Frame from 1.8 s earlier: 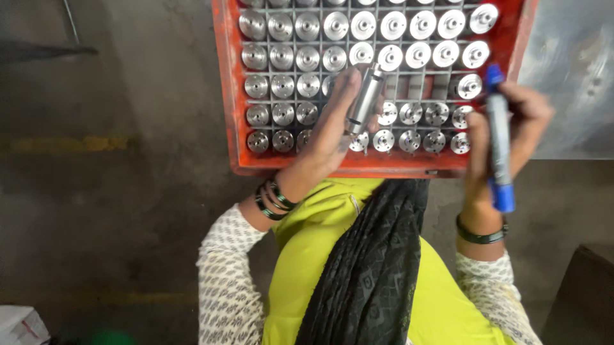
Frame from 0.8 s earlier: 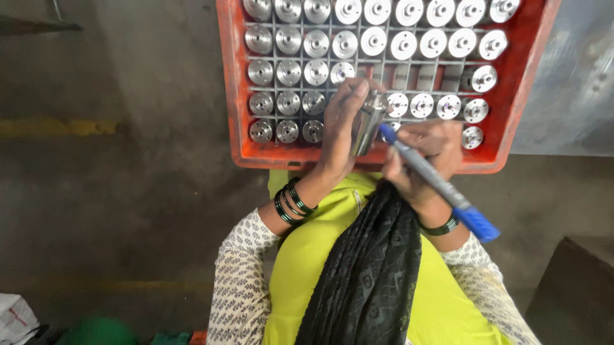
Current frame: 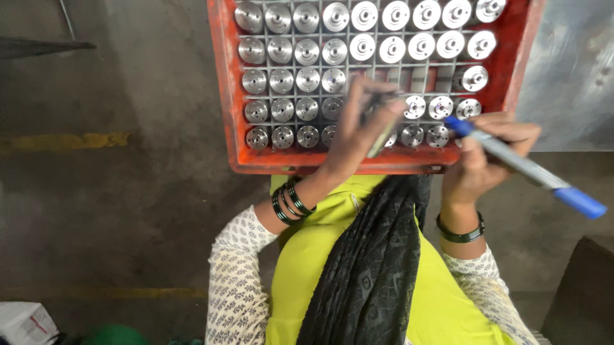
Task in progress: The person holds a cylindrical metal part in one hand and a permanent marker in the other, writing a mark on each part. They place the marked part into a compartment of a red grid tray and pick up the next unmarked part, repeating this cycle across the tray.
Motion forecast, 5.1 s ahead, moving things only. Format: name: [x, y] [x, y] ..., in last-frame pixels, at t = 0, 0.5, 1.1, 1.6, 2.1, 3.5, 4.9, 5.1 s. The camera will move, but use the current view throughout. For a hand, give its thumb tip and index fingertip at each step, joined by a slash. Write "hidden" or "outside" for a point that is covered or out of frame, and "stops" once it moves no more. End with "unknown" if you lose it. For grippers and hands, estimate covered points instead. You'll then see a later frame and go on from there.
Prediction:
blue permanent marker: [523, 166] [549, 221] [566, 256] [542, 223] hidden [428, 183] [532, 163] [529, 165]
cylindrical metal part: [386, 125] [410, 106] [442, 81] stops
cylindrical metal part: [334, 80] [334, 80] [329, 83] [331, 81] [351, 95] [356, 126] [398, 99] [439, 85]
left hand: [399, 107]/[393, 92] [431, 89]/[468, 79] [308, 87]/[342, 74] [319, 76]/[351, 65] [351, 64]/[372, 63] [341, 90]/[364, 92] [397, 80]/[412, 66] [441, 107]/[450, 66]
right hand: [467, 131]/[489, 132] [579, 139]/[601, 147] [541, 232]/[557, 241] [553, 206]/[570, 213] outside [381, 145]/[394, 138] [481, 130]/[499, 126] [480, 132]/[498, 128]

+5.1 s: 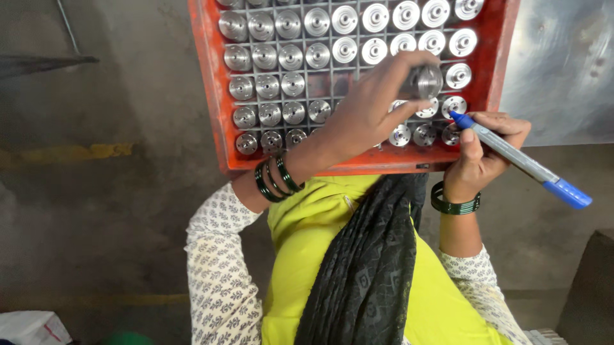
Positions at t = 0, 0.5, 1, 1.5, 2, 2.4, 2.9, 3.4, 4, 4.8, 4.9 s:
blue permanent marker: [519, 159] [519, 160] [517, 150] [508, 143] [508, 146] [421, 184] [415, 181] [403, 182] [469, 167] [487, 159] [486, 157]
cylindrical metal part: [422, 82] [399, 77] stops
cylindrical metal part: [293, 84] [293, 84] [296, 82] [224, 88] [343, 116] [337, 124] [339, 130] [337, 132] [374, 89] [375, 79] [375, 79]
cylindrical metal part: [268, 86] [268, 86] [268, 86] [268, 86] [268, 86] [268, 86] [268, 86] [268, 86] [268, 86] [295, 88] [299, 89]
left hand: [425, 104]/[431, 63] [413, 87]/[424, 52] [310, 90]/[296, 56] [195, 93]/[226, 36] [336, 85]/[361, 93] [331, 93]/[351, 85] [327, 96]/[352, 96] [321, 91]/[343, 98] [376, 106]/[380, 73] [288, 81]/[286, 49] [287, 70]/[276, 36]
right hand: [468, 127]/[487, 123] [469, 128]/[486, 124] [464, 120]/[482, 116] [457, 114]/[472, 110] [455, 117]/[470, 114] [371, 158]/[384, 149] [369, 149]/[382, 142] [362, 155]/[371, 145] [421, 135]/[439, 132] [434, 130]/[458, 124] [434, 129]/[455, 123]

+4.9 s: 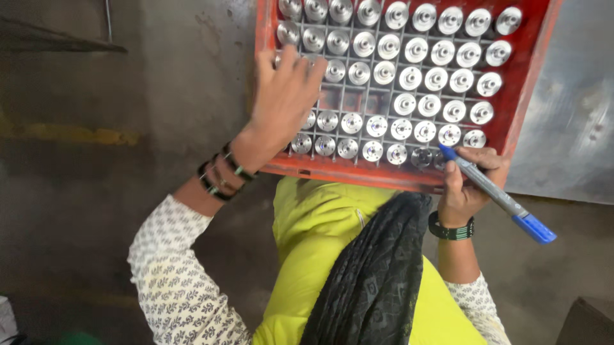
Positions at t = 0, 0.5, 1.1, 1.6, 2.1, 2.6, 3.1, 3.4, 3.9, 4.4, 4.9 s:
blue permanent marker: [497, 194] [493, 194] [420, 209] [417, 209] [455, 201] [486, 192] [494, 187] [493, 187] [433, 204] [423, 199] [406, 212]
cylindrical metal part: [333, 100] [357, 105] [365, 143] [365, 145] [379, 111] [382, 101] stops
cylindrical metal part: [279, 90] [279, 90] [279, 90] [279, 90] [279, 90] [282, 86] [284, 82] [327, 93] [368, 144] [363, 144] [359, 141]
left hand: [322, 85]/[321, 52] [342, 91]/[371, 80] [365, 128]/[382, 127] [364, 114]/[371, 115] [376, 129]/[364, 98] [330, 105]/[326, 73] [286, 94]/[270, 61] [310, 72]/[331, 54] [367, 119]/[374, 113] [358, 112]/[372, 116] [354, 114]/[362, 112]
right hand: [450, 161]/[470, 158] [444, 160]/[465, 159] [380, 172]/[392, 164] [374, 173]/[389, 167] [414, 165]/[430, 159] [438, 158]/[458, 156] [445, 157]/[463, 154] [441, 155]/[459, 153] [391, 168]/[405, 163] [387, 164]/[398, 157] [369, 179]/[381, 173]

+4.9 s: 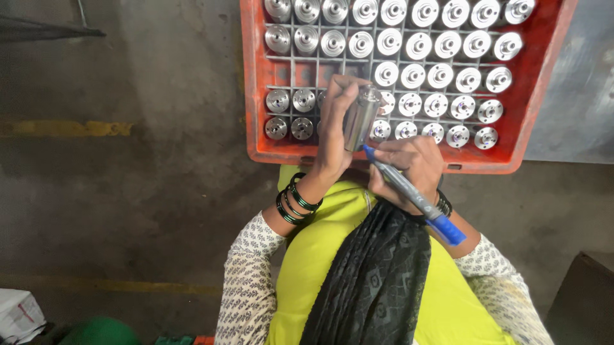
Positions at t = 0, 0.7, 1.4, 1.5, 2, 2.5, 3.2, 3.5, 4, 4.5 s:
blue permanent marker: [413, 195] [467, 173] [468, 169] [468, 167] [433, 175] [422, 176] [442, 167] [447, 163] [445, 158] [447, 155]
cylindrical metal part: [360, 120] [356, 72] stops
cylindrical metal part: [324, 100] [330, 99] [317, 81] [315, 71] [351, 120] [353, 124] [346, 87] [333, 84] [341, 57] [341, 57]
cylindrical metal part: [303, 100] [303, 100] [303, 100] [303, 100] [303, 100] [303, 100] [303, 100] [304, 100] [304, 100] [288, 96]
left hand: [354, 90]/[362, 86] [345, 102]/[352, 65] [305, 120]/[293, 43] [310, 44]/[331, 14] [344, 94]/[364, 90] [344, 89]/[363, 91] [356, 98]/[335, 76] [342, 91]/[338, 61] [315, 110]/[308, 79] [264, 115]/[259, 45]
right hand: [372, 161]/[385, 154] [419, 141]/[435, 135] [419, 138]/[435, 131] [417, 139]/[433, 133] [385, 145]/[400, 138] [378, 144]/[390, 136] [395, 140]/[410, 131] [400, 137]/[415, 129] stops

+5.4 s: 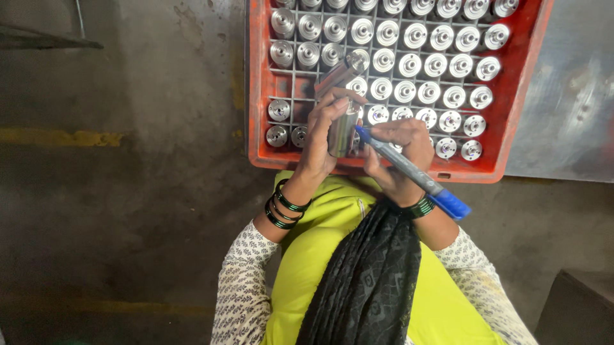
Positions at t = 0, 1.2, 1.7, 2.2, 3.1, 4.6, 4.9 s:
blue permanent marker: [412, 172] [439, 175] [443, 171] [449, 171] [449, 169] [406, 196] [438, 180]
cylindrical metal part: [343, 72] [343, 72] [343, 72] [327, 80] stops
cylindrical metal part: [342, 127] [310, 87] [301, 83] hidden hidden [304, 80] [304, 80]
cylindrical metal part: [279, 110] [279, 110] hidden hidden [293, 89] [347, 135] [312, 125]
left hand: [339, 102]/[355, 100] [315, 98]/[298, 77] [306, 93]/[308, 69] [323, 82]/[344, 58] [274, 68]/[301, 45] [336, 97]/[355, 106] [302, 99]/[314, 94]
right hand: [371, 146]/[382, 136] [394, 148]/[409, 140] [397, 146]/[412, 139] [403, 144]/[417, 135] [399, 145]/[415, 138] [362, 168]/[378, 161] [391, 152]/[410, 145]

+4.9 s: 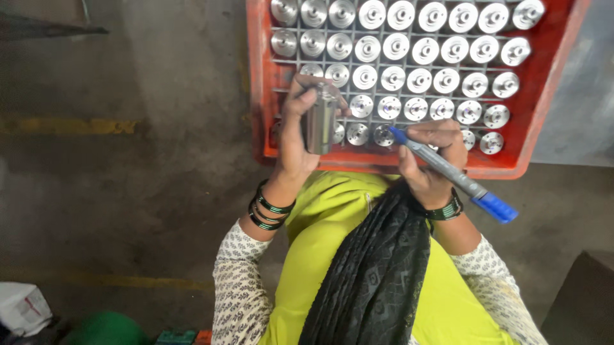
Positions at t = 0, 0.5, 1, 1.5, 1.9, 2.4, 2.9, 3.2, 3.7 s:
blue permanent marker: [452, 173] [455, 163] [458, 157] [461, 155] [461, 154] [445, 184] [453, 168] [440, 183] [431, 174]
cylindrical metal part: [320, 120] [284, 79] [285, 74] stops
cylindrical metal part: [361, 105] [361, 105] [361, 104] [369, 96] [343, 92] [359, 117] [362, 116] [360, 117] [359, 122]
left hand: [310, 93]/[323, 86] [291, 92]/[291, 69] [340, 104]/[360, 93] [357, 124]/[355, 99] [330, 65]/[349, 79] [356, 92]/[366, 86] [357, 89]/[365, 88] [354, 89]/[363, 88] [347, 85]/[368, 91]
right hand: [404, 144]/[424, 137] [408, 135]/[426, 127] [414, 129]/[434, 119] [416, 129]/[436, 119] [416, 130]/[434, 120] [397, 147]/[413, 143] [410, 140]/[428, 131] [389, 151]/[403, 143] [386, 141]/[397, 136]

